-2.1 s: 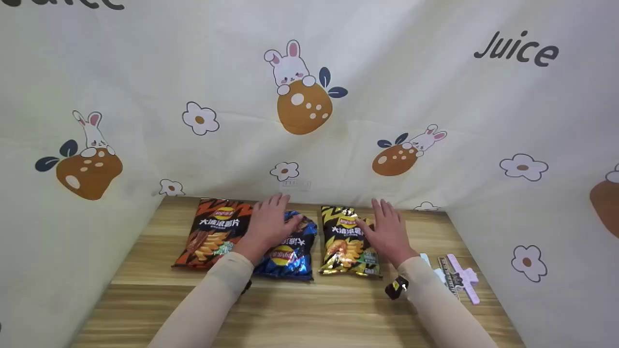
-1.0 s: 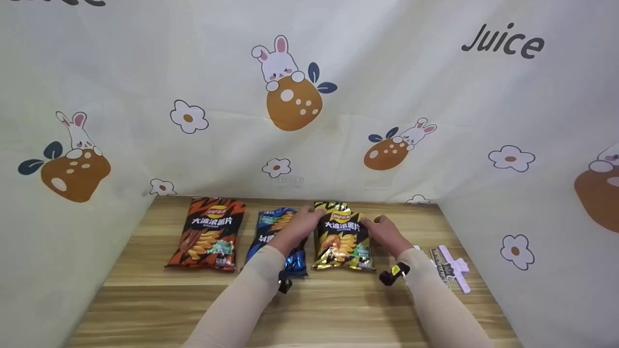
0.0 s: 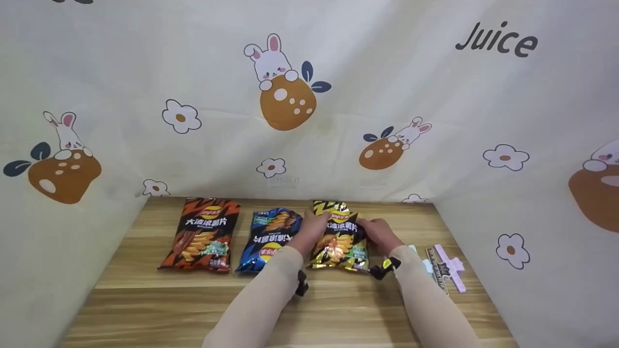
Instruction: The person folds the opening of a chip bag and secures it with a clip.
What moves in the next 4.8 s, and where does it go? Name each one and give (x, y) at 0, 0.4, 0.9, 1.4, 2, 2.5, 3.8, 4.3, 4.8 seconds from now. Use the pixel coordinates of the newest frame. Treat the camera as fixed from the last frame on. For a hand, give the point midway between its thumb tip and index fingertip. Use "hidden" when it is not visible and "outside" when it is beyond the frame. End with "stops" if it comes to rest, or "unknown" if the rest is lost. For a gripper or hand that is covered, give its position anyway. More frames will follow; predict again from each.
yellow and black chip bag: (339, 236) (339, 234) (340, 235) (341, 235) (342, 237) (342, 239) (320, 249) (310, 252) (306, 256)
left hand: (314, 213) (316, 214) (325, 215) (328, 217) (331, 221) (332, 222) (304, 233) (292, 239) (292, 242)
right hand: (354, 227) (352, 225) (353, 224) (356, 225) (360, 226) (364, 229) (345, 239) (333, 244) (331, 247)

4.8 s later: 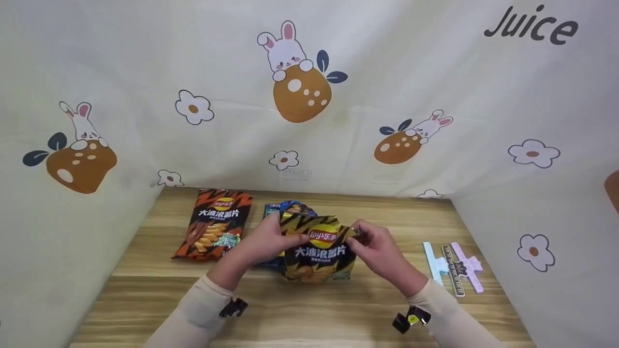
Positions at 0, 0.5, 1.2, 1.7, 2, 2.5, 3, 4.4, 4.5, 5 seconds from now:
left hand: (304, 237) (306, 245) (304, 242) (309, 237) (321, 238) (328, 242) stops
right hand: (344, 243) (341, 254) (342, 255) (342, 255) (341, 255) (342, 254) (343, 253) (351, 253) stops

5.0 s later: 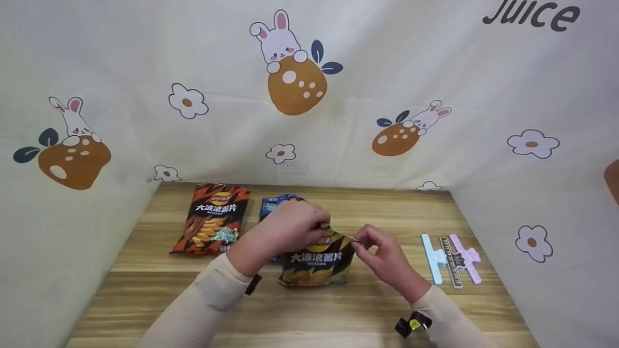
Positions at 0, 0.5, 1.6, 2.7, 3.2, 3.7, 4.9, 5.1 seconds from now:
left hand: (322, 235) (320, 235) (317, 236) (322, 241) (321, 238) (321, 240) (309, 234) (309, 233)
right hand: (350, 248) (350, 249) (352, 252) (345, 256) stops

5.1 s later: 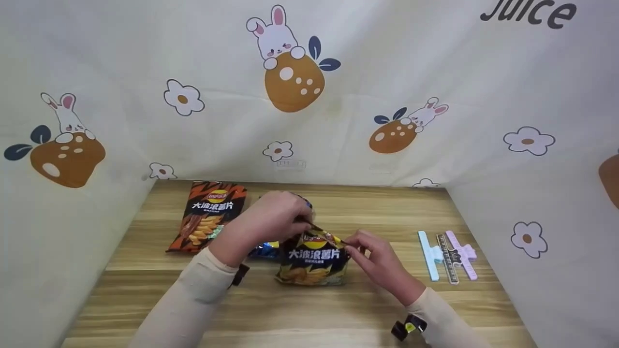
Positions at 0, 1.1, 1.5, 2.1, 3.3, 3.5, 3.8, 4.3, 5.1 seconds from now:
light blue bag clip: (430, 254) (430, 254) (430, 254) (430, 255) (426, 254) (426, 253) (425, 253) (422, 247) (418, 239)
right hand: (340, 251) (397, 234) (427, 245) (434, 256) (427, 257) (427, 256) (427, 254) (420, 245) (416, 238)

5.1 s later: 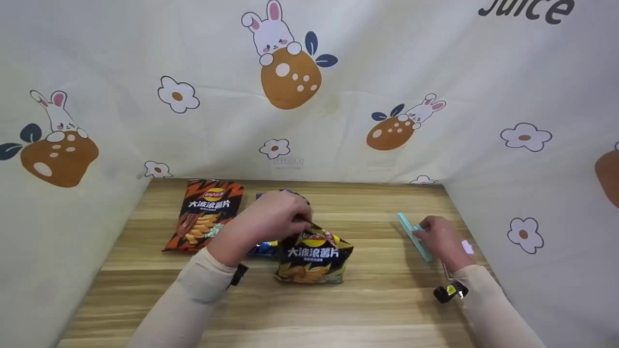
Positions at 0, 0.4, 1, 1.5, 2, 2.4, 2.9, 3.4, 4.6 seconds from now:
light blue bag clip: (416, 236) (408, 233) (391, 229) (366, 229) (351, 237) (343, 237) (341, 238) stops
right hand: (413, 235) (407, 232) (391, 228) (368, 230) (352, 238) (344, 240) stops

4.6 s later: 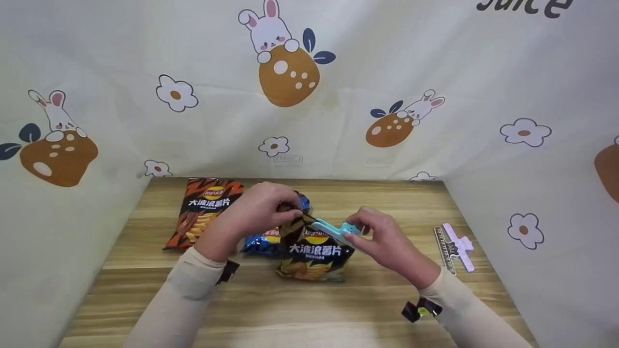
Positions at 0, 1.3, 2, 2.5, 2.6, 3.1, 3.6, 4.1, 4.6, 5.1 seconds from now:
left hand: (298, 217) (298, 217) (298, 218) (300, 219) (301, 219) (303, 219) (297, 213) (296, 249) (301, 265) (301, 267)

